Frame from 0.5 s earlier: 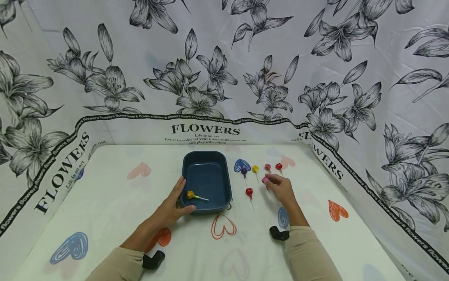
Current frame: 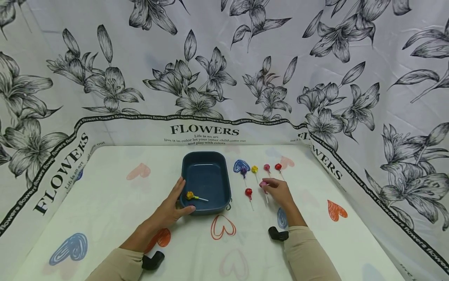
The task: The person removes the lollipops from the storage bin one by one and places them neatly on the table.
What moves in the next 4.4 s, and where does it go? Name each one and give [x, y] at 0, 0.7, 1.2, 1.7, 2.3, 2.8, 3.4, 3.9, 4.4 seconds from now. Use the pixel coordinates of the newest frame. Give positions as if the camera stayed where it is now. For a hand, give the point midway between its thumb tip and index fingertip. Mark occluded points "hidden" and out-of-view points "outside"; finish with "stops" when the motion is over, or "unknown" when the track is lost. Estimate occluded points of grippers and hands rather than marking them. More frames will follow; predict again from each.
right hand: [258, 183] [257, 186] [262, 170] [270, 159] [264, 183] [222, 166] [196, 170] [184, 184] [181, 196]

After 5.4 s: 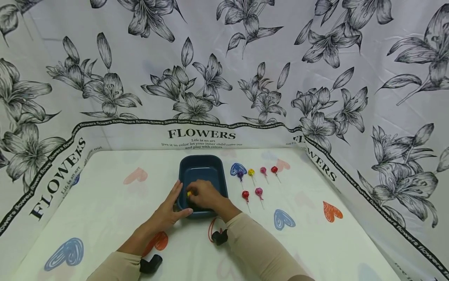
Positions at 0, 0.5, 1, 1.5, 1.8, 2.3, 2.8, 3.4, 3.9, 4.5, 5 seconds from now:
yellow lollipop with red top: [189, 194] [192, 176] [206, 170] [251, 175] [280, 177] [292, 171] [279, 174] [271, 185] [270, 190] stops
right hand: [182, 195] [184, 176] [201, 170] [251, 175] [281, 175] [294, 170] [277, 173] [267, 185] [267, 189] [269, 184] [287, 161]

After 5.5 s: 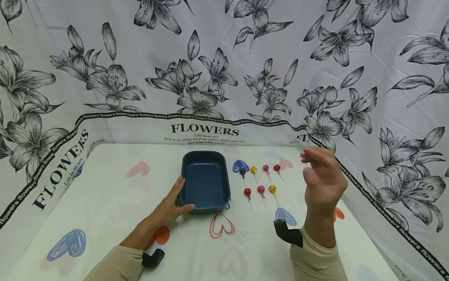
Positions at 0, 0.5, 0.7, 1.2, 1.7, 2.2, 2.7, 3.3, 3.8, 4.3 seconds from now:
purple lollipop: hidden hidden hidden hidden hidden hidden hidden [192, 192] [200, 170] [230, 161]
right hand: [302, 160] [233, 162] [216, 164] [187, 181] [183, 198] [184, 206] [184, 207] [184, 191] [195, 170] [227, 161]

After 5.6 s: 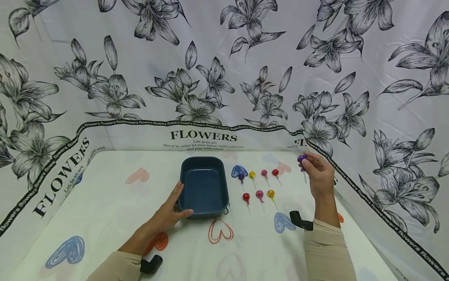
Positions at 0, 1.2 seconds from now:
purple lollipop: [302, 160] [282, 190]
right hand: [300, 158] [277, 189]

